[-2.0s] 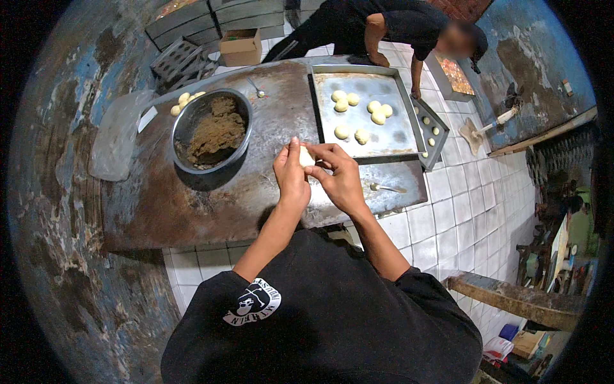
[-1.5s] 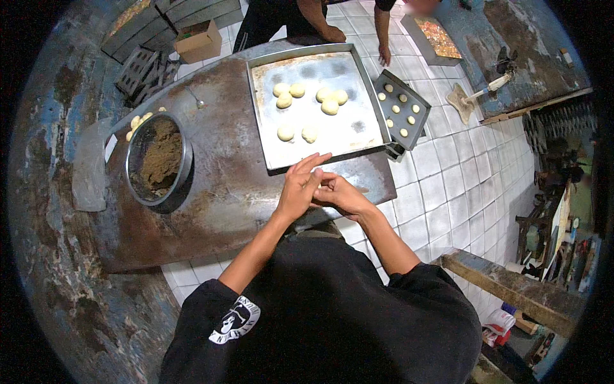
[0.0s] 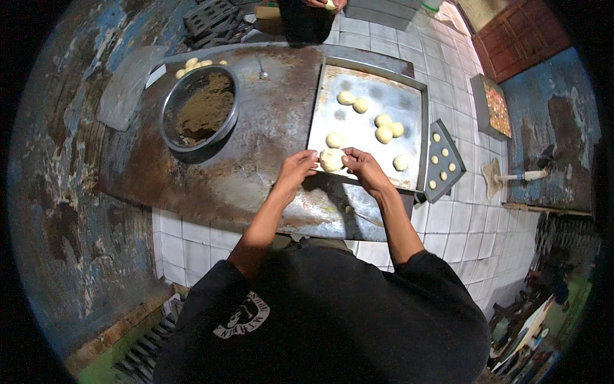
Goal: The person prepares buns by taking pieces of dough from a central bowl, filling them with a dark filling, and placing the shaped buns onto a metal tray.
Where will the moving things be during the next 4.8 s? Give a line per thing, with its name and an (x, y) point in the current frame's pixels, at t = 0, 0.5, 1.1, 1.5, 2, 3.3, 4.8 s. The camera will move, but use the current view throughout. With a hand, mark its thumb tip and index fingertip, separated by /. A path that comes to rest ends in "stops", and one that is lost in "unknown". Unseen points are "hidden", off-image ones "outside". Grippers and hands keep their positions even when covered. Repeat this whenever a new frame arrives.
pale dough bun: (331, 159) (227, 162) (174, 173) (184, 150) (278, 168) (239, 193) (287, 184)
left hand: (313, 155)/(317, 155) (213, 155)/(229, 148) (163, 173)/(173, 166) (169, 146)/(183, 138) (280, 165)/(274, 150) (229, 201)/(240, 181) (278, 165)/(289, 168)
right hand: (341, 156)/(339, 155) (246, 136)/(238, 152) (218, 111)/(223, 103) (206, 125)/(204, 125) (279, 190)/(280, 154) (240, 192)/(247, 177) (282, 193)/(286, 176)

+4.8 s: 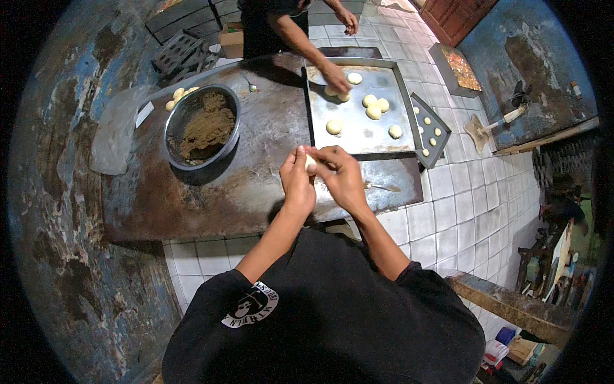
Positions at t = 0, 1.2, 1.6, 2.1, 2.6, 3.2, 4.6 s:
pale dough bun: (310, 163) hidden (364, 132) stops
pale dough bun: (334, 127) (334, 127) (329, 130) (291, 141) (196, 196) (197, 190) (302, 155)
left hand: (300, 146)/(309, 147) (282, 203)/(284, 200) (292, 180)/(293, 178) (289, 138)/(290, 139) (184, 190)/(191, 186) (183, 187)/(189, 183) (304, 156)/(289, 143)
right hand: (312, 166)/(311, 151) (344, 128)/(346, 112) (337, 135)/(330, 129) (296, 123)/(294, 133) (192, 140)/(189, 131) (218, 122)/(220, 121) (317, 151)/(311, 143)

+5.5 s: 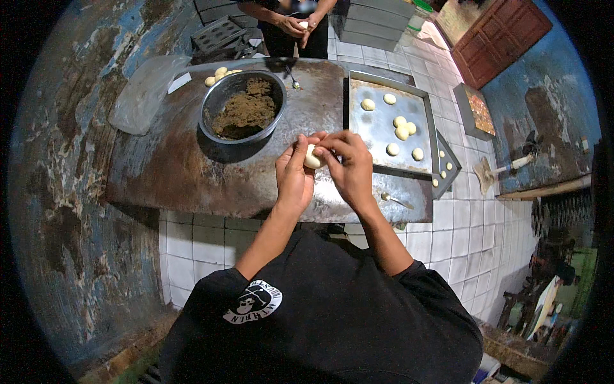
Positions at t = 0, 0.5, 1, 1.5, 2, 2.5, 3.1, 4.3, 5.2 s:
pale dough bun: (312, 156) (310, 159) (327, 157) (366, 166) (367, 143) stops
pale dough bun: (401, 132) (401, 132) (401, 132) (401, 132) (401, 132) (401, 132) (381, 145) (233, 156) (327, 147)
left hand: (298, 136)/(315, 140) (299, 150)/(312, 148) (321, 142)/(330, 147) (373, 148)/(379, 161) (312, 185)/(313, 185) (305, 193)/(306, 193) (382, 132)/(382, 132) (206, 146)/(215, 144) (342, 142)/(331, 136)
right hand: (317, 159)/(322, 142) (316, 170)/(314, 154) (334, 159)/(337, 146) (364, 165)/(362, 157) (365, 155)/(366, 143) (377, 129)/(379, 122) (402, 126)/(393, 127) (268, 98)/(267, 102) (345, 161)/(342, 128)

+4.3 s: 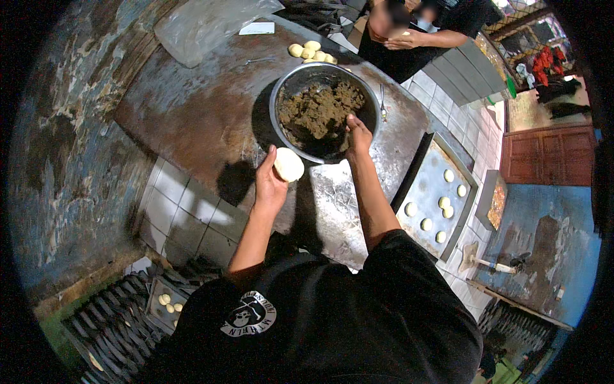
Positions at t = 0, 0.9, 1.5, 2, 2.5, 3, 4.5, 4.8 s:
pale dough bun: (288, 164) (395, 217) (414, 230) (402, 231) (393, 232) (398, 237) hidden (425, 184)
left hand: (269, 149)/(279, 148) (409, 226)/(403, 213) (427, 236)/(424, 221) (415, 232)/(418, 227) (403, 242)/(414, 229) (408, 244)/(416, 243) (351, 233)/(349, 223) (365, 223)/(368, 213)
right hand: (351, 115)/(346, 117) (403, 246)/(418, 218) (425, 255)/(430, 243) (414, 258)/(427, 244) (408, 246)/(417, 236) (405, 248)/(410, 241) (412, 167)/(421, 155) (438, 196)/(443, 192)

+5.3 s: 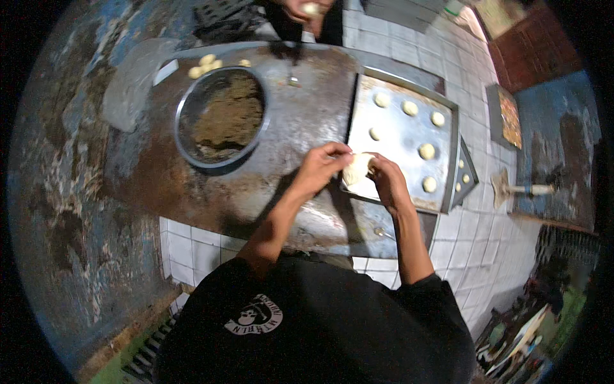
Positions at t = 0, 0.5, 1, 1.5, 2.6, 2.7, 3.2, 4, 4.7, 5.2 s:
pale dough bun: (358, 167) (226, 175) (180, 173) (192, 178) (358, 228) (354, 232) (279, 230) (234, 240) (265, 237) (353, 214)
left hand: (350, 159)/(351, 154) (230, 164)/(240, 163) (168, 170)/(184, 162) (182, 174)/(191, 166) (354, 210)/(345, 199) (351, 214)/(343, 202) (266, 203)/(276, 196) (235, 214)/(253, 206) (266, 209)/(280, 205) (344, 174)/(352, 183)
right hand: (377, 156)/(360, 156) (238, 156)/(241, 164) (219, 108)/(229, 89) (249, 88)/(248, 88) (353, 241)/(362, 200) (355, 230)/(359, 207) (299, 231)/(297, 214) (257, 223)/(266, 211) (284, 220)/(289, 212) (349, 225)/(358, 202)

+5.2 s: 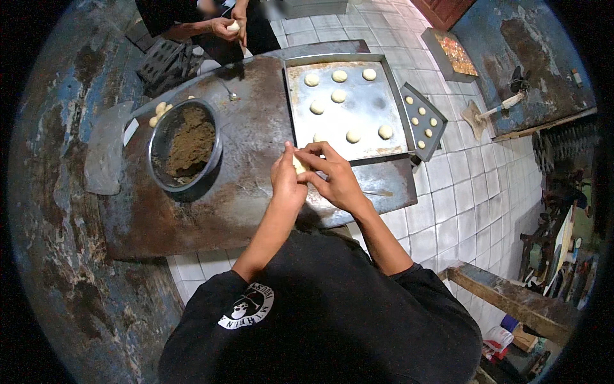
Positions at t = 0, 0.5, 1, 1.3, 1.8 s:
pale dough bun: (299, 165) (340, 150) (391, 92) (379, 101) hidden
left hand: (287, 142)/(297, 148) (333, 133)/(345, 137) (305, 168)/(308, 167) (271, 208)/(272, 208) (263, 217)/(266, 216)
right hand: (302, 177)/(300, 154) (341, 147)/(340, 134) (387, 98)/(395, 84) (379, 90)/(381, 85) (375, 91)/(384, 81)

